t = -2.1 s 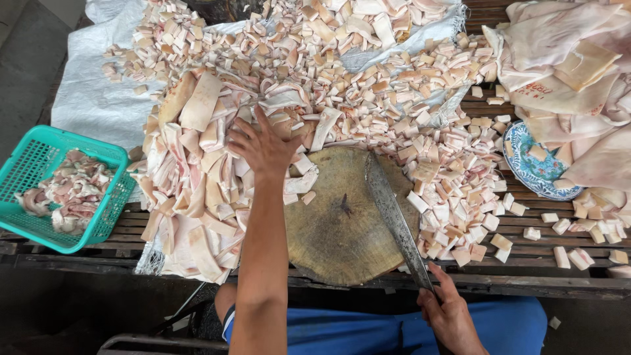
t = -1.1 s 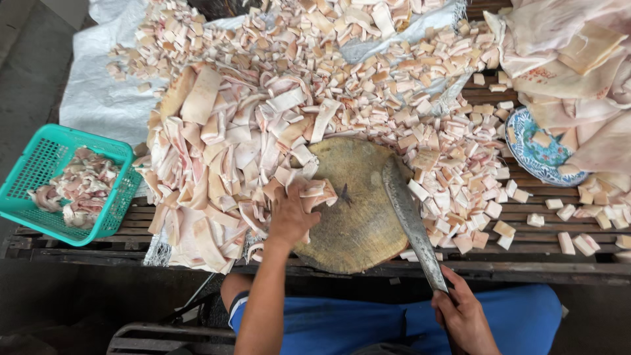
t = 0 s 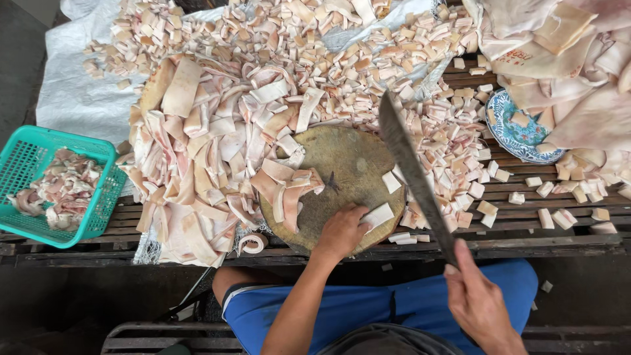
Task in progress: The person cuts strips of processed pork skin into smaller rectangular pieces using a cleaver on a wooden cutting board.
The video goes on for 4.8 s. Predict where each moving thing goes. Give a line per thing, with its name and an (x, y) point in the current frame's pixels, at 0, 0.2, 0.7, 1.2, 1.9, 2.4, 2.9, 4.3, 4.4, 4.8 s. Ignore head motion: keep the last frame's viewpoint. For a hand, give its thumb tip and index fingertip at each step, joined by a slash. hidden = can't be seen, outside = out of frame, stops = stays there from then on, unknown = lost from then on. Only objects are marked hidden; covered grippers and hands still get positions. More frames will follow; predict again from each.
long steel cleaver: (419, 187) (436, 190) (455, 183) (439, 195) (378, 231) (373, 238) (399, 229) (411, 210) (432, 192) (408, 209)
white pork skin strip: (376, 217) (369, 224) (374, 228) (372, 229) (362, 236) (358, 238) hidden hidden hidden hidden
long pinkish pork skin strip: (291, 205) (291, 205) (291, 205) (291, 205) (291, 205) (291, 205) (291, 207) (378, 227) (380, 227) (371, 232)
left hand: (370, 226)/(367, 212) (356, 247)/(351, 219) (360, 242)/(358, 231) (363, 237)/(358, 229) (361, 239)/(352, 232) (320, 229)/(308, 212) (296, 220)/(281, 199) (363, 239)/(361, 230) (367, 237)/(365, 226) (357, 238)/(355, 230)
right hand: (452, 276)/(465, 246) (449, 273)/(463, 253) (464, 284)/(485, 260) (458, 290)/(477, 267) (430, 305)/(418, 265) (427, 309)/(415, 272) (446, 286)/(437, 254) (455, 290)/(457, 256) (468, 284)/(479, 256) (451, 289)/(454, 254)

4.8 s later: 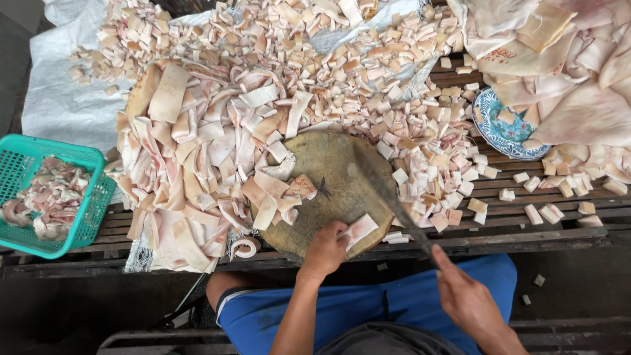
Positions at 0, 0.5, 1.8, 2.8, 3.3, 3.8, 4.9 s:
long steel cleaver: (396, 205) (391, 210) (408, 214) (447, 185) (433, 195) (406, 206) (384, 212)
wide pork skin strip with red stamp: (303, 187) (303, 187) (303, 187) (294, 183) (288, 196) (327, 210) (304, 203)
left hand: (347, 236)/(345, 228) (351, 233)/(350, 230) (353, 234)/(346, 225) (286, 186)/(282, 179) (279, 189)/(275, 180) (329, 214)/(322, 202) (300, 209)/(296, 196)
right hand: (441, 283)/(442, 248) (440, 281)/(440, 246) (436, 295)/(435, 261) (464, 249)/(473, 221) (448, 256)/(457, 232) (427, 265)/(435, 237) (409, 268)/(409, 238)

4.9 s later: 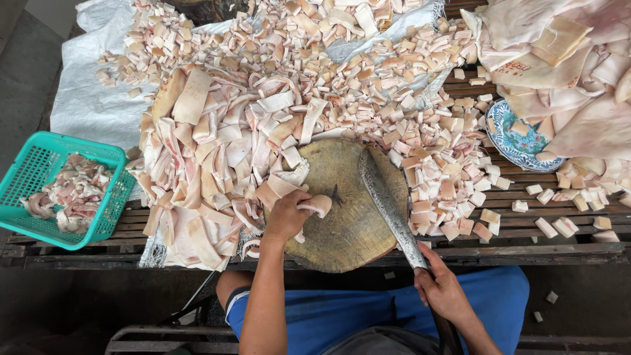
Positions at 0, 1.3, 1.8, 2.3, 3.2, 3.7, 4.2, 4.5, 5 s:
long steel cleaver: (394, 217) (426, 199) (435, 183) (425, 192) (384, 225) (405, 214) (420, 217) (393, 222) (379, 234)
wide pork skin strip with red stamp: (315, 205) (374, 232) (375, 232) (374, 235) (376, 233) (370, 197) (369, 205) (375, 226) (371, 235)
left hand: (311, 210)/(308, 198) (365, 238)/(367, 224) (364, 244)/(358, 222) (365, 240)/(362, 229) (369, 242)/(359, 235) (378, 223)/(353, 187) (364, 213)/(361, 204) (371, 250)/(365, 234) (369, 251)/(364, 238)
right hand: (418, 274)/(418, 244) (449, 281)/(456, 259) (466, 286)/(481, 257) (464, 290)/(474, 264) (438, 301)/(430, 260) (443, 291)/(447, 255) (449, 288)/(456, 256) (433, 294)/(433, 259) (433, 311)/(422, 271)

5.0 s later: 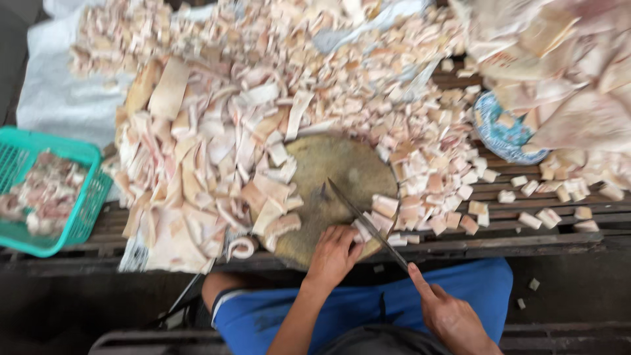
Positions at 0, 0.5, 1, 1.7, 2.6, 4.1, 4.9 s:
long steel cleaver: (371, 227) (399, 215) (371, 243) (429, 192) (395, 209) (411, 197) (393, 219)
curved tan pork skin strip: (282, 226) (282, 226) (282, 226) (351, 214) (369, 217) (368, 225) (367, 229)
left hand: (361, 244)/(356, 231) (361, 251)/(349, 234) (334, 240)/(328, 230) (346, 212)/(350, 208) (361, 226)/(365, 216) (366, 228)/(362, 220) (362, 236)/(351, 230)
right hand: (424, 302)/(413, 263) (433, 305)/(437, 275) (433, 312)/(423, 277) (449, 253)/(456, 224) (433, 273)/(435, 241) (454, 282)/(461, 250) (430, 291)/(426, 259)

